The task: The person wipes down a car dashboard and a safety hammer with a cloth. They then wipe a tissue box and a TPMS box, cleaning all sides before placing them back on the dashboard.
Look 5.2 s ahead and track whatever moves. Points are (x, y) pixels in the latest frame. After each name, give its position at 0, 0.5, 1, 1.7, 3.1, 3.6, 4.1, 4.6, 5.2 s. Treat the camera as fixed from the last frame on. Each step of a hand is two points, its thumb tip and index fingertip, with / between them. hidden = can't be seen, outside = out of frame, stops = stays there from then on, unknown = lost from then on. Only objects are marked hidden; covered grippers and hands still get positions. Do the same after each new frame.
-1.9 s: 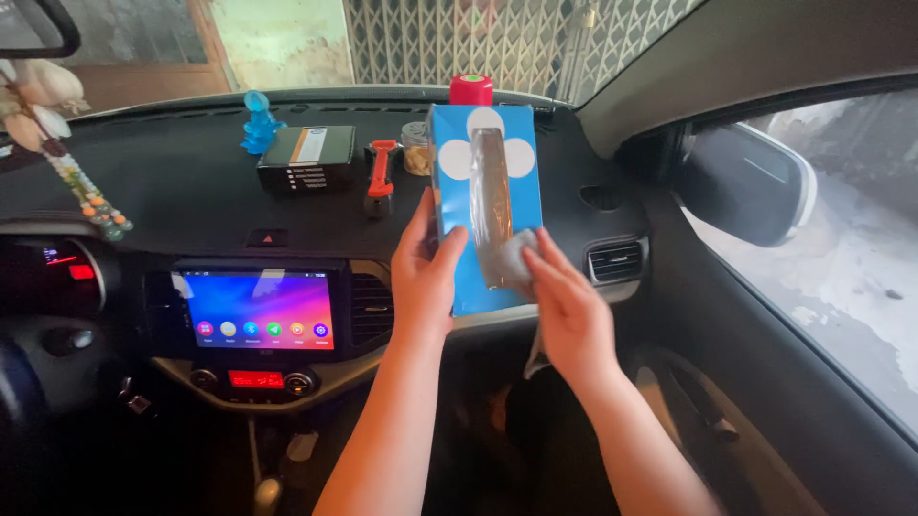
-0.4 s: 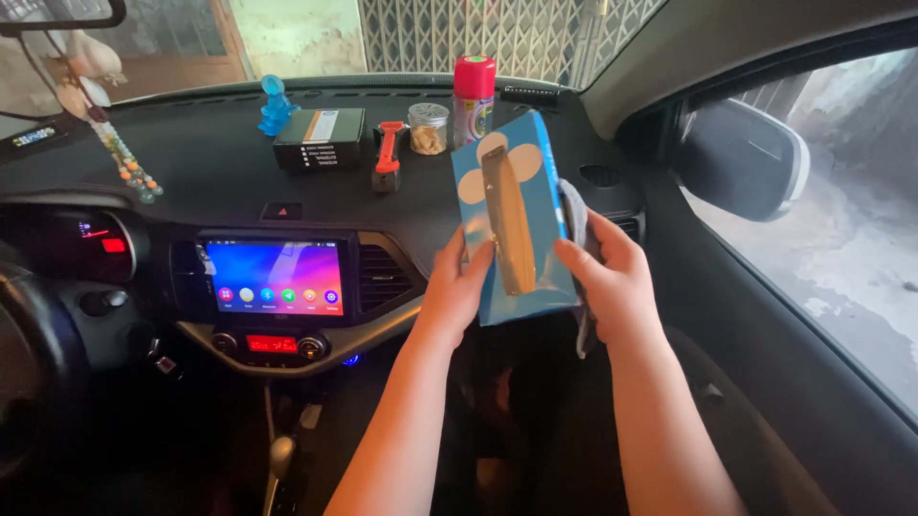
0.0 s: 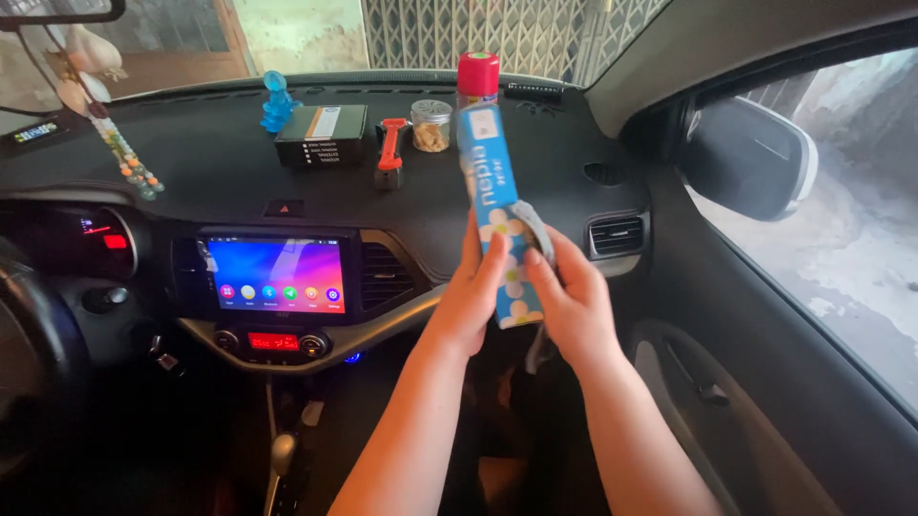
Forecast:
blue tissue box: (499, 215) (489, 215) (496, 239) (474, 206) (541, 230) (525, 212) (517, 218) (524, 220) (518, 204)
grey cloth: (534, 236) (494, 210) (487, 207) (470, 219) (579, 179) (547, 173) (499, 211) (511, 208) (490, 199)
left hand: (496, 233)/(480, 211) (468, 229)/(499, 215) (453, 232)/(498, 218) (466, 236)/(427, 212) (505, 251)/(500, 233) (474, 244)/(495, 240) (470, 251)/(494, 252) (486, 258)/(508, 252) (503, 278)/(503, 249)
right hand: (532, 257)/(533, 220) (507, 244)/(503, 198) (495, 239)/(493, 198) (487, 252)/(480, 213) (577, 203)/(574, 176) (556, 204)/(548, 171) (534, 233)/(511, 206) (538, 228)/(516, 201) (513, 227)/(501, 190)

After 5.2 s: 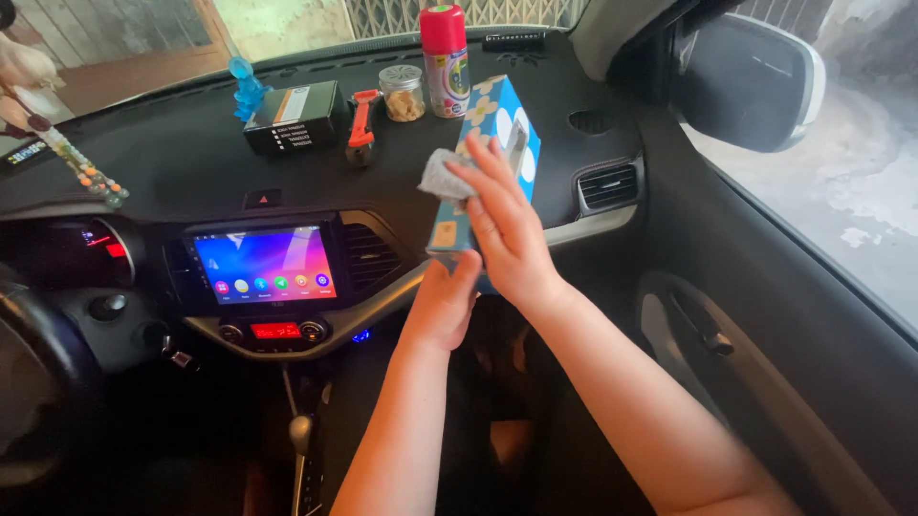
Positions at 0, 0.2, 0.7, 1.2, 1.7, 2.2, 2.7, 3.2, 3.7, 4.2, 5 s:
blue tissue box: (488, 175) (482, 190) (480, 200) (461, 200) (455, 203) (461, 206) (460, 197) (503, 191) (499, 194) (470, 197) (482, 202)
grey cloth: (446, 175) (461, 164) (456, 190) (503, 177) (499, 178) (491, 170) (493, 182) (509, 152) (513, 155) (470, 198) (502, 166)
left hand: (476, 256)/(481, 223) (422, 228)/(457, 204) (393, 221)/(446, 203) (403, 224)/(430, 213) (385, 222)/(425, 211) (372, 229)/(420, 214) (406, 231)/(432, 216) (483, 270)/(460, 217) (466, 275)/(450, 210) (445, 253)/(377, 198) (445, 255)/(394, 220)
right hand: (476, 202)/(456, 163) (488, 196)/(473, 158) (488, 230)/(455, 194) (518, 205)/(499, 183) (508, 209)/(491, 187) (508, 207)/(489, 177) (517, 210)/(487, 186) (535, 188)/(512, 166) (547, 190)/(518, 163) (513, 230)/(476, 200) (527, 204)/(506, 167)

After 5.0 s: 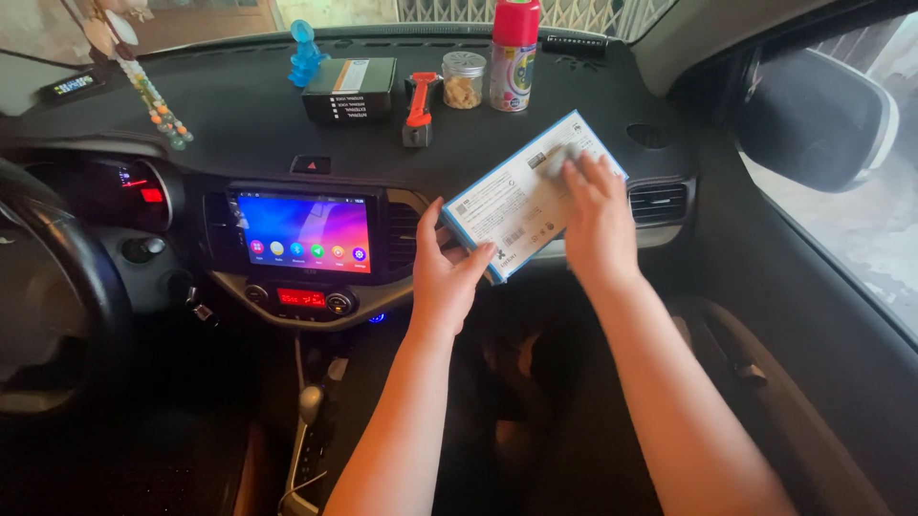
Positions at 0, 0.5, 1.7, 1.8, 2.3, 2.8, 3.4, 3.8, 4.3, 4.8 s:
blue tissue box: (534, 196) (530, 197) (531, 193) (538, 187) (542, 198) (576, 163) (554, 216) (546, 218) (570, 220) (605, 138)
grey cloth: (561, 163) (579, 160) (583, 162) (602, 154) (577, 147) (618, 228) (658, 200) (602, 184) (708, 204) (679, 130)
left hand: (490, 245)/(441, 203) (494, 250)/(446, 204) (490, 251)/(447, 199) (494, 249)/(454, 196) (493, 256)/(460, 191) (506, 255)/(457, 203) (509, 259)/(491, 219) (514, 265)/(488, 231) (527, 242)/(501, 194) (548, 144)/(560, 107)
right hand: (580, 205)/(564, 165) (591, 205)/(577, 161) (579, 205)/(570, 166) (596, 191)/(591, 157) (591, 182)/(579, 151) (655, 168)/(659, 141) (665, 226)/(680, 185) (628, 224)/(612, 182) (715, 237)/(729, 193) (683, 174)/(691, 125)

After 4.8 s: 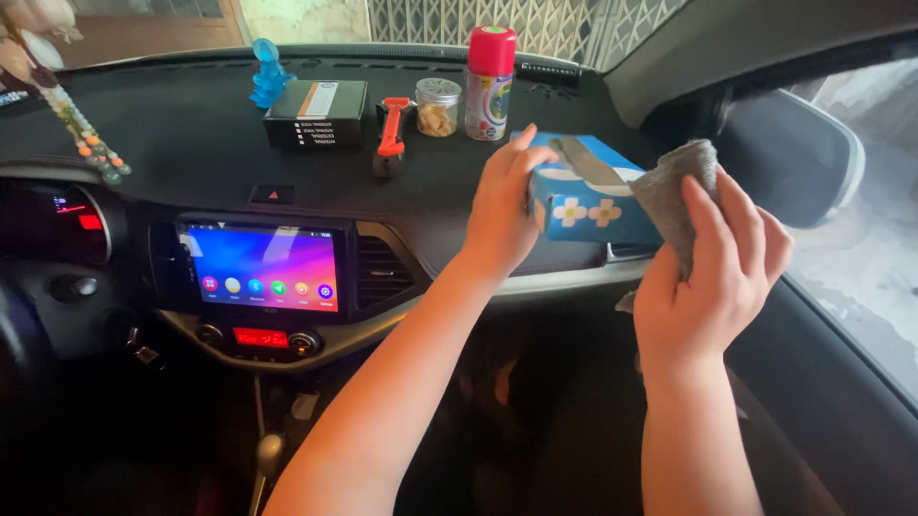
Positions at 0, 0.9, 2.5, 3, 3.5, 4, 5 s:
blue tissue box: (591, 186) (560, 123) (586, 137) stops
grey cloth: (674, 193) (587, 40) outside outside outside outside (473, 101)
left hand: (533, 190)/(546, 154) (566, 73)/(554, 55) outside outside outside outside (436, 123)/(445, 83)
right hand: (678, 238)/(688, 190) (592, 76)/(611, 28) (504, 167)/(508, 115) (511, 161)/(535, 109) (520, 161)/(555, 109) stops

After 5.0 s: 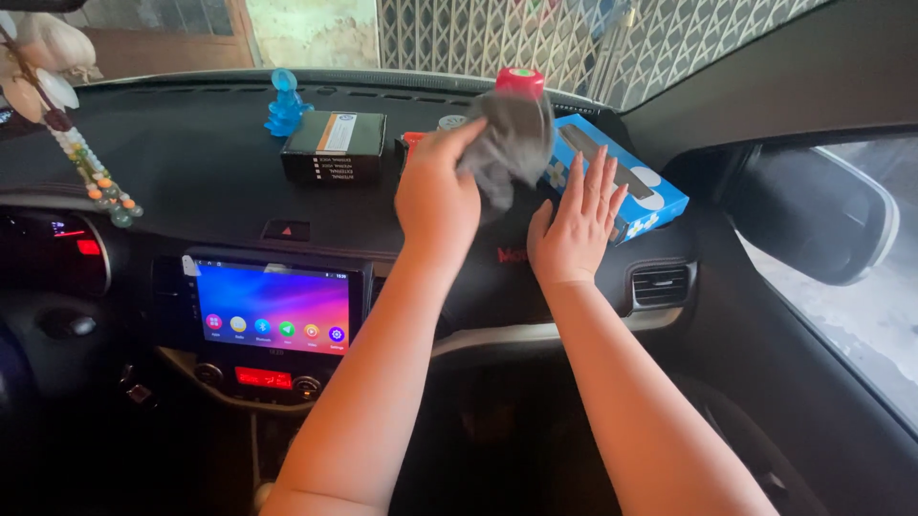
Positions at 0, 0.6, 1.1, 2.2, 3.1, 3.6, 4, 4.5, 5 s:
grey cloth: (508, 143) (473, 201) (478, 177) (439, 234) (557, 374) (596, 328) (583, 251) (502, 254) (669, 178)
black cardboard TPMS box: (334, 146) (334, 146) (334, 146) (336, 137) (529, 316) (547, 335) (538, 309) (495, 332) (498, 350)
left hand: (467, 164)/(479, 124) (521, 242)/(519, 214) (509, 205)/(501, 165) (320, 139)/(287, 152) (475, 312)/(426, 277) (540, 355)/(493, 287) (506, 310)/(479, 270) (509, 326)/(492, 304) (476, 366)/(479, 339)
right hand: (547, 205)/(582, 154) (556, 204)/(561, 166) (513, 214)/(516, 170) (476, 276)/(452, 250) (576, 309)/(554, 296) (580, 329)/(567, 311) (570, 264)/(553, 258) (514, 299)/(522, 285) (647, 202)/(669, 180)

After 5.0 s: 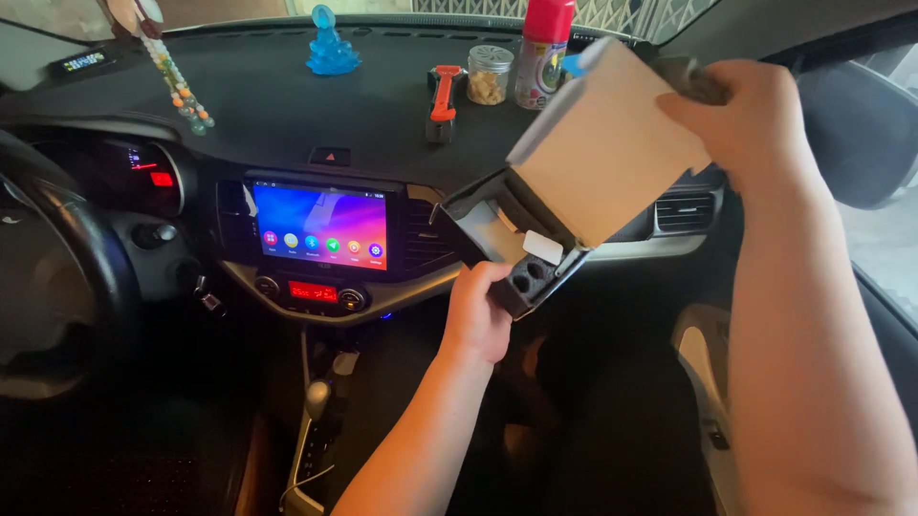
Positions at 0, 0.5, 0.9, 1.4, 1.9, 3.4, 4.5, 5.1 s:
grey cloth: (688, 80) (698, 104) (596, 225) (586, 252) (592, 200) (589, 195) (582, 199) (634, 178)
black cardboard TPMS box: (516, 236) (496, 235) (499, 232) (519, 190) (521, 141) (526, 117) stops
small white rectangular piece: (542, 248) (528, 234) (531, 230) (549, 189) (592, 139) hidden hidden (533, 127)
left hand: (499, 267)/(503, 246) (491, 262)/(493, 239) (508, 263)/(495, 231) (539, 218)/(519, 192) (540, 159)/(536, 169) (558, 198)/(566, 188) (561, 199)/(567, 194) (526, 117)/(524, 103)
right hand: (665, 105)/(690, 85) (725, 122)/(735, 110) (636, 217)/(618, 201) (550, 206)/(559, 190) (605, 146)/(609, 142) (610, 189)/(617, 160) (580, 235)/(591, 191) (643, 192)/(652, 163)

